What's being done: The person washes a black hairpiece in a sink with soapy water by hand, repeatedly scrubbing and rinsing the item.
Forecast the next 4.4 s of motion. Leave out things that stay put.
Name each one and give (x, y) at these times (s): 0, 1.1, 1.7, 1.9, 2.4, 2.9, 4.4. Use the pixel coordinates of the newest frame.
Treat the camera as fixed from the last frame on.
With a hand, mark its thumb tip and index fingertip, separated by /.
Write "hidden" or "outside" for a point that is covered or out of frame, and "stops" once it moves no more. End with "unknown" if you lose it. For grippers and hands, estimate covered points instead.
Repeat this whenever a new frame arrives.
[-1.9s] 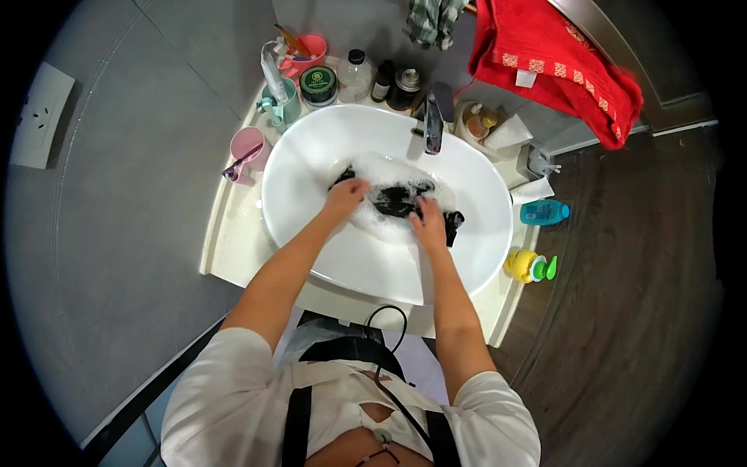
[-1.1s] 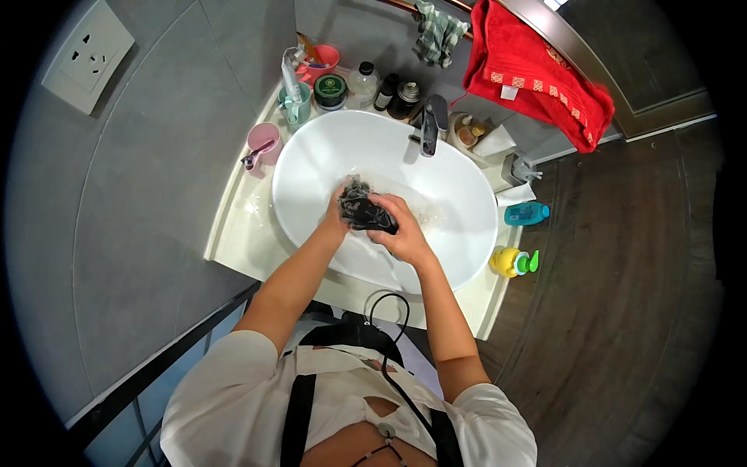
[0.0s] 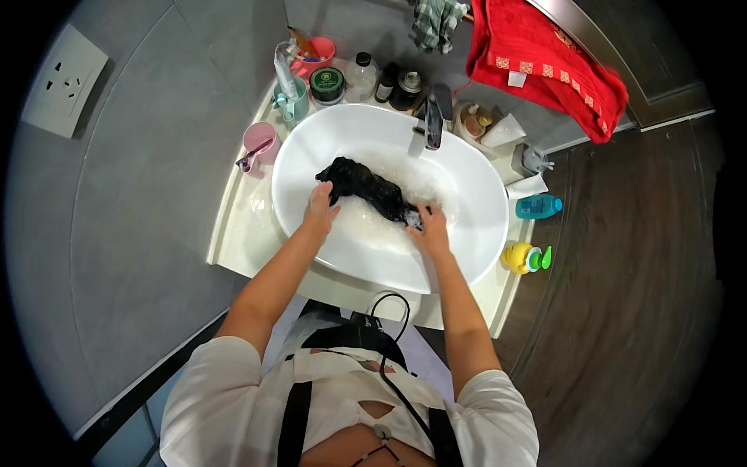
black wet hairpiece: (373, 190) (370, 184) (382, 201) (388, 202) (398, 215) (374, 173) (382, 206)
left hand: (331, 183)/(326, 183) (347, 196)/(345, 195) (372, 184)/(378, 185) (378, 180)/(384, 184) (375, 187)/(378, 190) (355, 198)/(359, 198) (377, 188)/(391, 194)
right hand: (415, 228)/(421, 205) (401, 228)/(403, 208) (380, 205)/(388, 200) (393, 191)/(400, 189) (428, 198)/(426, 203) (408, 226)/(403, 207) (386, 197)/(390, 197)

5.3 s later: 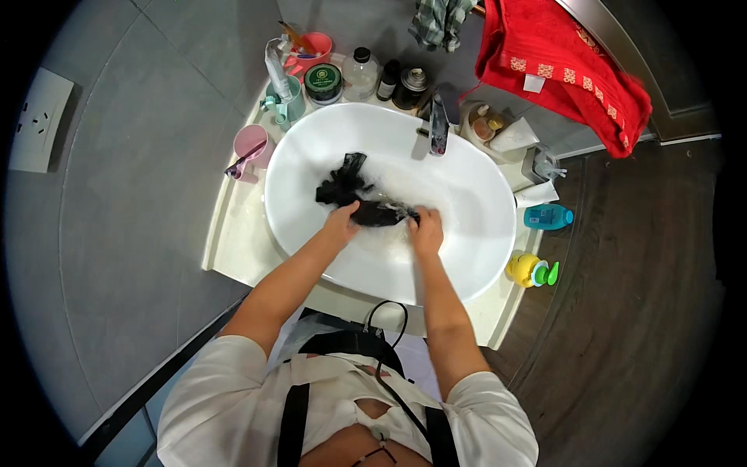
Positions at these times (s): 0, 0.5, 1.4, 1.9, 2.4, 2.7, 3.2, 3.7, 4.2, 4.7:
black wet hairpiece: (362, 201) (370, 195) (393, 210) (406, 200) (396, 211) (366, 213) (368, 211) (390, 226) (373, 224) (376, 201)
left hand: (357, 205)/(357, 204) (366, 187)/(376, 193) (387, 193)/(390, 196) (353, 193)/(349, 192) (347, 193)/(351, 190) (361, 183)/(375, 189) (369, 183)/(379, 193) (352, 174)/(359, 190) (356, 165)/(362, 182) (308, 151)/(321, 164)
right hand: (406, 226)/(410, 210) (388, 219)/(394, 206) (410, 196)/(414, 199) (411, 221)/(419, 199) (403, 232)/(402, 210) (365, 237)/(359, 213) (366, 205)/(373, 205) (417, 219)/(409, 225) (381, 223)/(374, 215) (441, 203)/(442, 183)

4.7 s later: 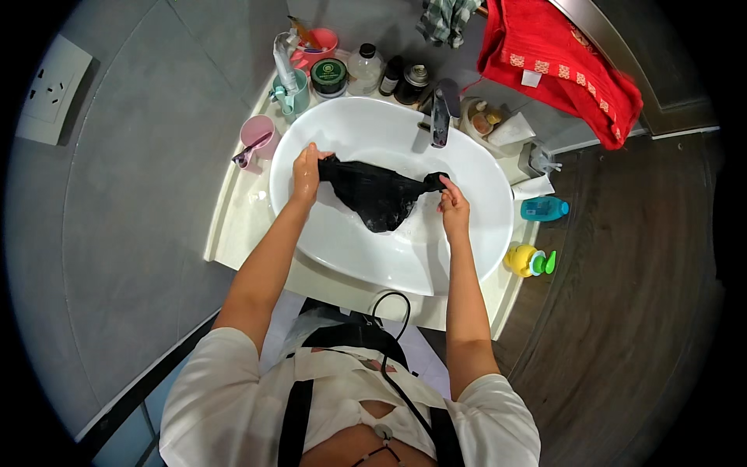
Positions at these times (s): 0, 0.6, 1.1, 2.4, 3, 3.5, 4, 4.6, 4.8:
black wet hairpiece: (378, 193) (378, 192) (382, 201) (409, 188) (406, 192) (405, 180) (396, 186) (379, 207) (397, 193)
left hand: (313, 143)/(325, 156) (334, 168)/(338, 168) (359, 175)/(375, 181) (387, 150)/(391, 134) (380, 174)/(390, 171) (363, 136)/(372, 136) (355, 131)/(380, 137) (395, 120)/(406, 140) (406, 131)/(414, 149)
right hand: (441, 196)/(442, 176) (395, 205)/(403, 186) (398, 206)/(395, 197) (427, 208)/(429, 180) (416, 170)/(408, 168) (413, 189)/(418, 162) (411, 165)/(404, 138) (396, 151)/(402, 162) (417, 146)/(420, 152)

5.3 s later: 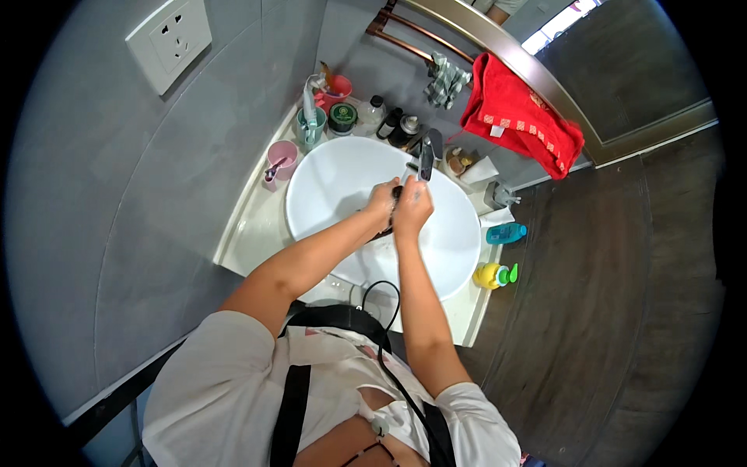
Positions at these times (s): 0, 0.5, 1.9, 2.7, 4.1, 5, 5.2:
black wet hairpiece: (391, 210) (393, 227) (395, 234) (378, 203) (375, 225) (394, 223) (388, 230)
left hand: (398, 180)/(408, 192) (376, 180)/(370, 194) (344, 214)/(347, 217) (366, 165)/(375, 179) (334, 194)/(338, 199) (333, 214)/(338, 219) (332, 215)/(337, 220)
right hand: (411, 178)/(407, 191) (400, 235)/(402, 236) (394, 243)/(402, 228) (371, 202)/(380, 193) (383, 236)/(385, 236) (378, 239)/(391, 231) (382, 241)/(393, 230)

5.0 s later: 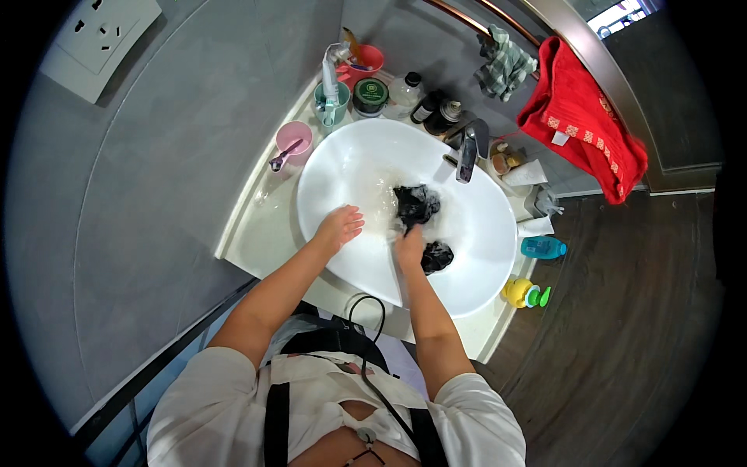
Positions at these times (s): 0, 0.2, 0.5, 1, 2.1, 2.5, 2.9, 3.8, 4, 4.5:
black wet hairpiece: (419, 217) (412, 226) (409, 229) (400, 219) (414, 215) (410, 212) (400, 201) (408, 222) (420, 216) (404, 212)
left hand: (351, 206)/(356, 211) (349, 207)/(355, 211) (359, 206)/(363, 209) (380, 165)/(397, 177) (415, 180)/(421, 197) (387, 221)/(389, 220) (358, 213)/(361, 215) (364, 186)/(366, 194) (388, 180)/(405, 194) (395, 164)/(412, 175)
right hand: (400, 234)/(415, 226) (404, 237)/(417, 226) (414, 238)/(414, 222) (417, 212)/(418, 186) (440, 195)/(418, 208) (433, 224)/(428, 219) (411, 229)/(418, 215) (428, 225)/(415, 215) (452, 213)/(441, 205) (400, 225)/(410, 212)

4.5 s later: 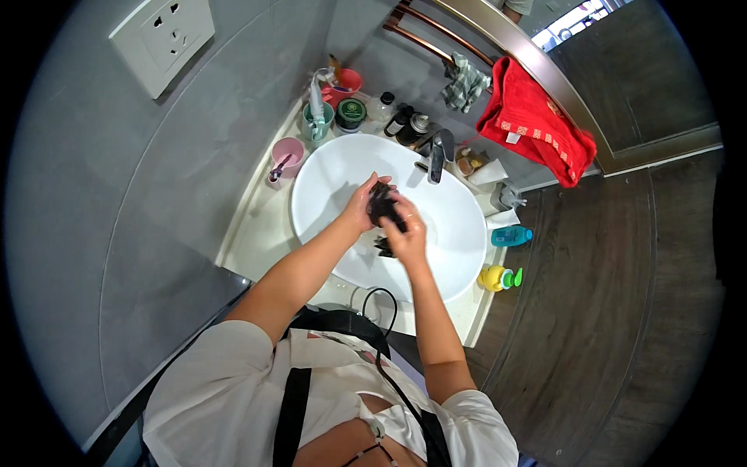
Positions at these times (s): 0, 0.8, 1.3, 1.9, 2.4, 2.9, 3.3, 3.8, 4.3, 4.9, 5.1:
black wet hairpiece: (385, 210) (400, 222) (418, 219) (398, 231) (367, 224) (375, 219) (426, 191) (389, 237) stops
left hand: (373, 171)/(389, 180) (391, 192)/(390, 203) (348, 155)/(354, 171) (402, 160)/(406, 187) (396, 159)/(399, 186) (364, 126)/(377, 148) (374, 88)/(396, 106) (353, 235)/(353, 221) (376, 220)/(374, 198) (370, 216)/(373, 196) (365, 214)/(365, 201)
right hand: (383, 220)/(391, 208) (426, 207)/(426, 209) (482, 232)/(469, 228) (419, 225)/(421, 213) (384, 216)/(378, 207) (406, 231)/(411, 225) (503, 220)/(512, 205) (410, 265)/(412, 254) (395, 224)/(407, 214) (409, 236)/(420, 220) (411, 233)/(413, 229)

